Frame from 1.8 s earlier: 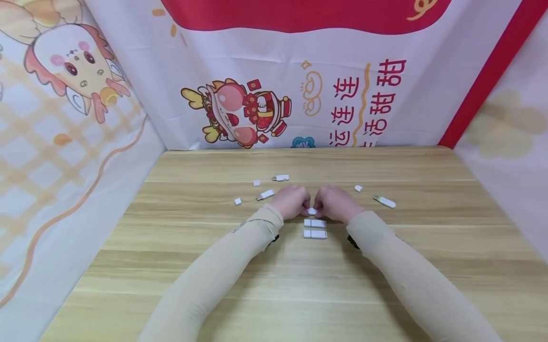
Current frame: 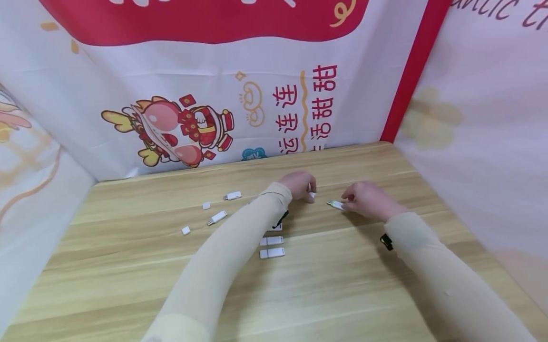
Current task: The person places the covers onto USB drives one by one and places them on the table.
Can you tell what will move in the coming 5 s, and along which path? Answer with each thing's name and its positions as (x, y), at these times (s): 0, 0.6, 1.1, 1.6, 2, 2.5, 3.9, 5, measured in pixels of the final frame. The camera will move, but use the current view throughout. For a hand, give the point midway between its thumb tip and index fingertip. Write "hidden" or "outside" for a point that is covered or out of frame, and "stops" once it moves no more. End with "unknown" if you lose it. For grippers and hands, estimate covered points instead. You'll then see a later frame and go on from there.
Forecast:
white USB drive with green band: (337, 205) (335, 204) (337, 208) (316, 214) (301, 226) (286, 247) (263, 276) (257, 278)
rounded white USB cap: (312, 196) hidden hidden (249, 227) (236, 250) (230, 264) (235, 277) (236, 280)
left hand: (309, 197) (304, 198) (285, 207) (254, 230) (239, 254) (235, 267) (241, 277) (241, 281)
right hand: (338, 203) (331, 205) (338, 211) (318, 220) (303, 232) (286, 250) (264, 277) (258, 279)

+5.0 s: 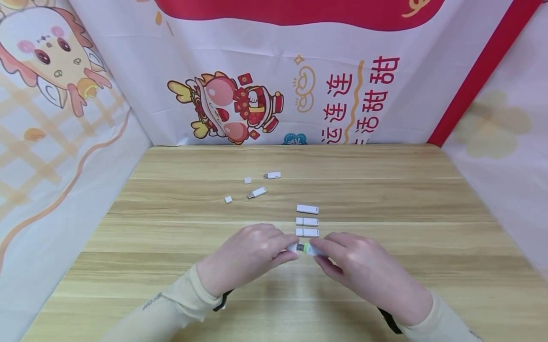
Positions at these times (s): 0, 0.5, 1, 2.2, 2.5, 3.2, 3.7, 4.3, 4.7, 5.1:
white USB drive with green band: (311, 249) (311, 249) (309, 246) (309, 246) (310, 246) (308, 245) (311, 223) (317, 198) (316, 193) (313, 196)
rounded white USB cap: (292, 247) (294, 248) (294, 245) (297, 246) (298, 246) (300, 245) (301, 222) (308, 198) stops
left hand: (294, 250) (294, 248) (293, 246) (296, 248) (299, 246) (301, 246) (302, 224) (307, 200) stops
right hand: (309, 251) (308, 250) (307, 248) (306, 249) (305, 248) (309, 244) (305, 225) (311, 202) (311, 195) (309, 197)

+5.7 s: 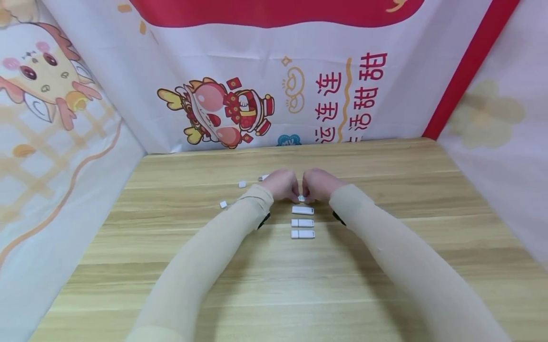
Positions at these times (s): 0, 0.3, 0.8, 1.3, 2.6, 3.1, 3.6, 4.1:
white USB drive: (264, 178) (264, 178) (264, 178) (264, 178) (264, 178) (263, 180) (267, 181) (278, 194)
square white USB cap: (242, 184) (242, 184) (242, 184) (242, 184) (242, 184) (240, 186) (241, 182) (252, 203)
left hand: (294, 199) (294, 200) (294, 201) (293, 201) (240, 186) (239, 188) (240, 184) (253, 206)
right hand: (301, 198) (302, 198) (303, 197) (301, 200) (273, 177) (260, 182) (266, 184) (278, 201)

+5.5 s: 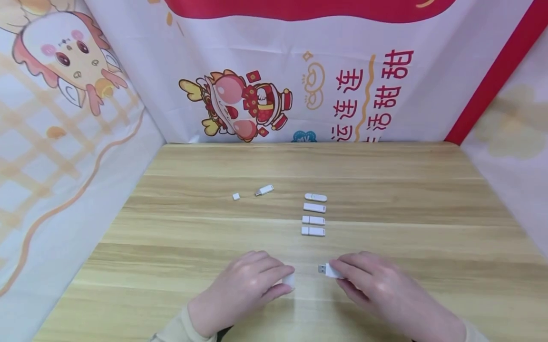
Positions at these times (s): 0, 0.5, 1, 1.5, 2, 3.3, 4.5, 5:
white USB drive: (331, 271) (328, 273) (324, 278) (322, 276) (318, 275) (315, 275) (315, 262) (318, 257)
square white USB cap: (289, 279) (290, 277) (293, 279) (297, 274) (300, 274) (303, 274) (305, 262) (308, 257)
left hand: (290, 279) (291, 276) (295, 278) (298, 274) (301, 273) (302, 272) (305, 263) (307, 258)
right hand: (330, 275) (326, 277) (318, 284) (319, 281) (314, 283) (311, 280) (312, 264) (315, 258)

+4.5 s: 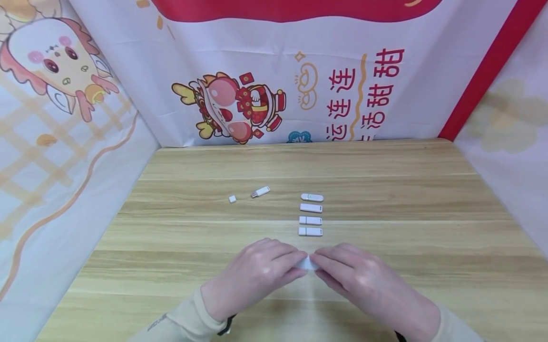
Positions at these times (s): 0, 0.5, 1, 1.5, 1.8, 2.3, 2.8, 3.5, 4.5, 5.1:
white USB drive: (313, 263) (316, 258) (315, 255) (314, 251) (314, 252) (312, 251) (318, 216) (350, 192) (355, 197) (353, 197)
square white USB cap: (303, 263) (305, 258) (307, 254) (306, 251) (306, 252) (306, 251) (312, 215) (346, 191) hidden hidden
left hand: (303, 265) (304, 259) (306, 255) (306, 250) (307, 250) (308, 249) (316, 216) (341, 193) (346, 190) (346, 190)
right hand: (310, 265) (313, 259) (313, 255) (312, 254) (313, 254) (310, 254) (317, 217) (345, 194) (352, 195) (351, 195)

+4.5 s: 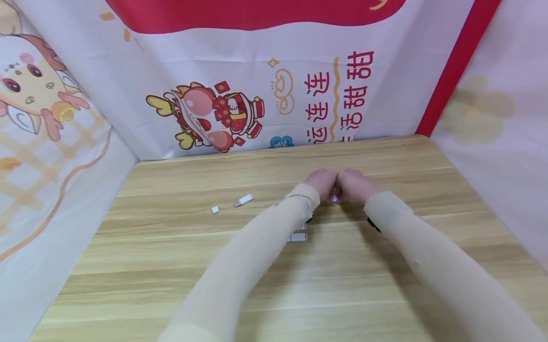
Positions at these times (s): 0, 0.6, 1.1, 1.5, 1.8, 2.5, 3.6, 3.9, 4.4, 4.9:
white USB drive: (244, 200) (244, 200) (244, 200) (244, 200) (244, 200) (244, 200) (243, 204) (248, 205) (263, 228) (289, 261)
square white USB cap: (215, 209) (215, 209) (215, 209) (215, 209) (215, 209) (215, 209) (214, 211) (221, 214) (232, 235) (254, 263)
left hand: (327, 193) (327, 192) (323, 195) (299, 187) (257, 185) (208, 207) (211, 215) (218, 218) (231, 239) (250, 268)
right hand: (333, 198) (332, 197) (334, 200) (326, 192) (296, 186) (250, 193) (237, 207) (242, 210) (258, 233) (284, 265)

